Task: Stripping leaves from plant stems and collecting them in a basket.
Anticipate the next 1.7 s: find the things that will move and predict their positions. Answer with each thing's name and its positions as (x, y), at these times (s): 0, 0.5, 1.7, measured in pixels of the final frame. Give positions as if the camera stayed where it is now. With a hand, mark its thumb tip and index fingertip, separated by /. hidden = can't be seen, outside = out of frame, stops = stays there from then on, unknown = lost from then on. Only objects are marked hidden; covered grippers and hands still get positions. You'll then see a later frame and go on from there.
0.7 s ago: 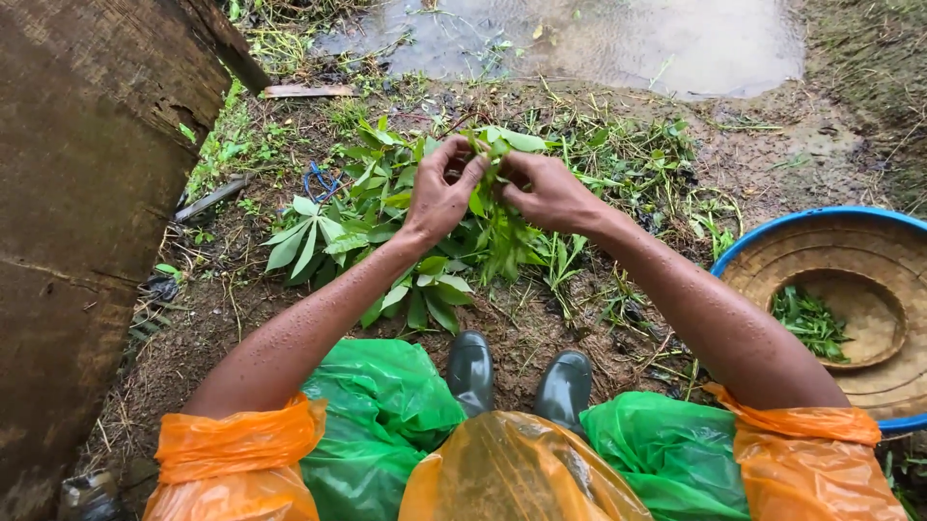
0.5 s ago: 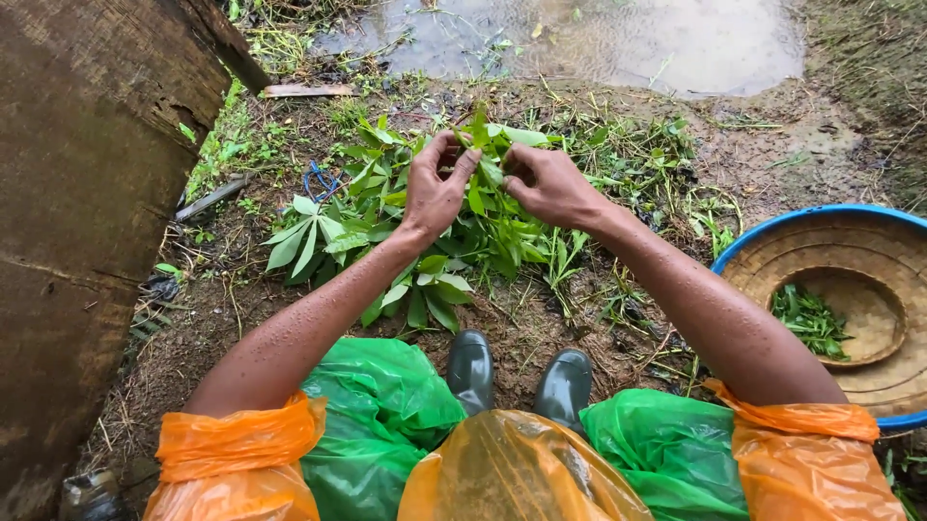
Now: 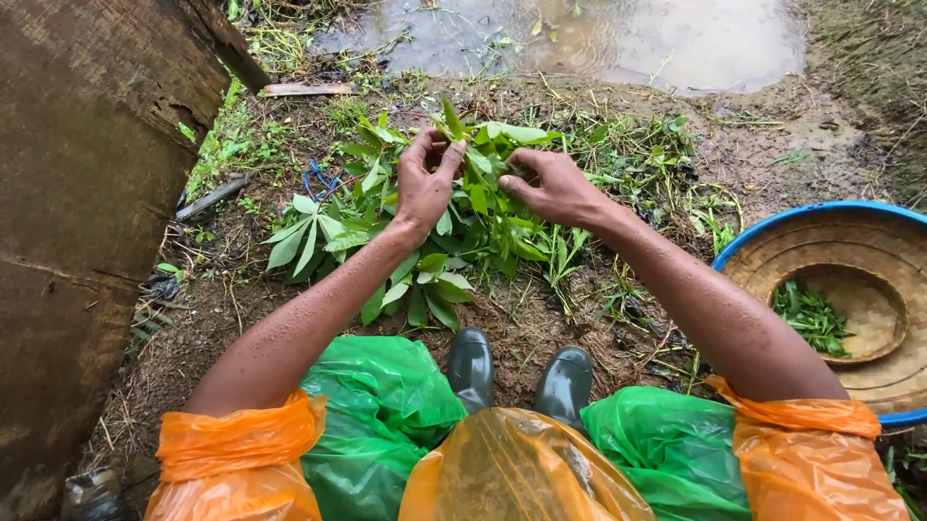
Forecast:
left hand: (462, 139)/(462, 138) (482, 156)/(482, 149) (474, 165)/(476, 159)

